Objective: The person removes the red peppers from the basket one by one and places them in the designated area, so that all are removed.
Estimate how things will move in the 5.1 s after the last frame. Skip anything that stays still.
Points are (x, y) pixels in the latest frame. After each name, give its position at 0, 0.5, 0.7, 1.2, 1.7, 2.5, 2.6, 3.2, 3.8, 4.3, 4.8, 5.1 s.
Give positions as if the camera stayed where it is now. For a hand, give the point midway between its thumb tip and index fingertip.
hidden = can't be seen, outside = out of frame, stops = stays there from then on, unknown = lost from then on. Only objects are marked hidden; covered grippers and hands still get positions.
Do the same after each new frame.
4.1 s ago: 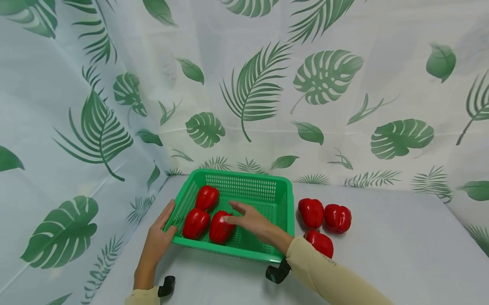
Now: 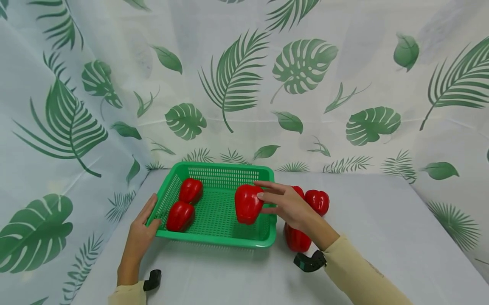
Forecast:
red bell pepper: (248, 204) (268, 206) (278, 209) (305, 211) (329, 222) (325, 232) stops
right hand: (265, 189) (286, 193) (295, 195) (322, 197) (346, 209) (342, 222) (341, 222) (340, 221) (347, 193) (332, 180) (314, 173) (305, 168)

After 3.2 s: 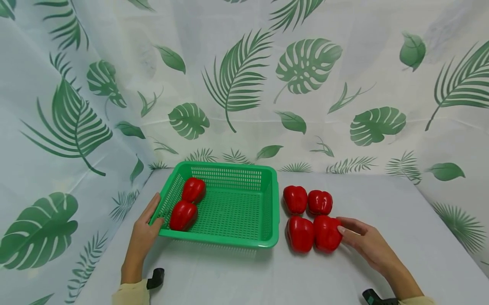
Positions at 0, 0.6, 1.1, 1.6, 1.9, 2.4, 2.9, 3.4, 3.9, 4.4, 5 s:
right hand: (344, 222) (351, 194) (335, 181) (318, 174) (308, 168) (293, 161) (274, 159) (252, 158) (229, 159) (214, 160) (208, 164)

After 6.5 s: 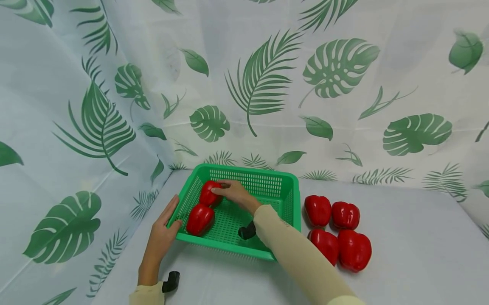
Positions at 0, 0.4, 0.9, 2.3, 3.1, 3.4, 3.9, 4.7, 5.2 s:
red bell pepper: (211, 193) (211, 193) (211, 193) (216, 180) (232, 173) (236, 173) (249, 170) (273, 169) (288, 168)
right hand: (223, 186) (221, 189) (222, 189) (229, 171) (245, 164) (250, 163) (263, 161) (287, 158) (302, 158)

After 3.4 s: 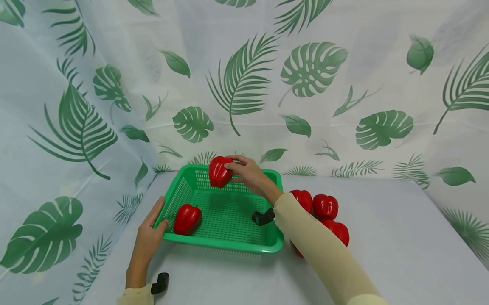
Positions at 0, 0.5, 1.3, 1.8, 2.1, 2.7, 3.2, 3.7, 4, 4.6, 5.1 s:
red bell pepper: (221, 171) (233, 168) (256, 166) (270, 165) (280, 165) (296, 168) (311, 171) (327, 178) (337, 182) (356, 192) (360, 201)
right hand: (234, 162) (246, 158) (270, 155) (284, 154) (293, 155) (310, 157) (324, 161) (344, 168) (354, 173) (372, 182) (375, 190)

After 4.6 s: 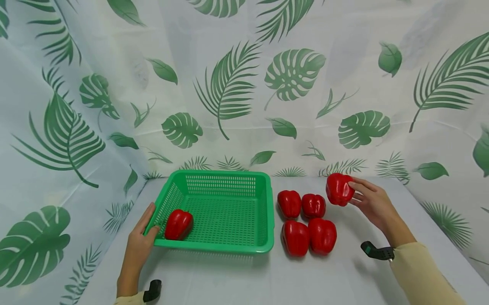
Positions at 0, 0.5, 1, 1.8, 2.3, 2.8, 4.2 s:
red bell pepper: (340, 189) (345, 197) (341, 204) (339, 209) stops
right hand: (355, 179) (359, 187) (357, 195) (354, 200) (359, 191) (351, 175) (276, 155)

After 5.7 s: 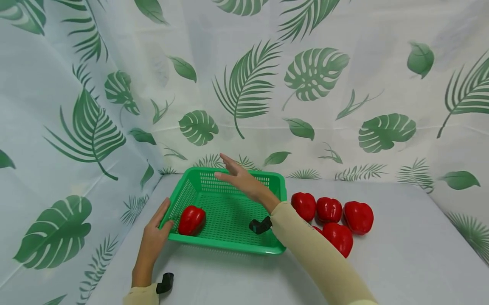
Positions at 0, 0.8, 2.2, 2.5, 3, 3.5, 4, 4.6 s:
red bell pepper: (192, 220) (192, 220) (190, 221) (190, 222) (192, 222) (195, 219) (201, 211) (208, 204)
right hand: (227, 163) (216, 179) (203, 211) (202, 214) (204, 214) (209, 209) (214, 201) (222, 193)

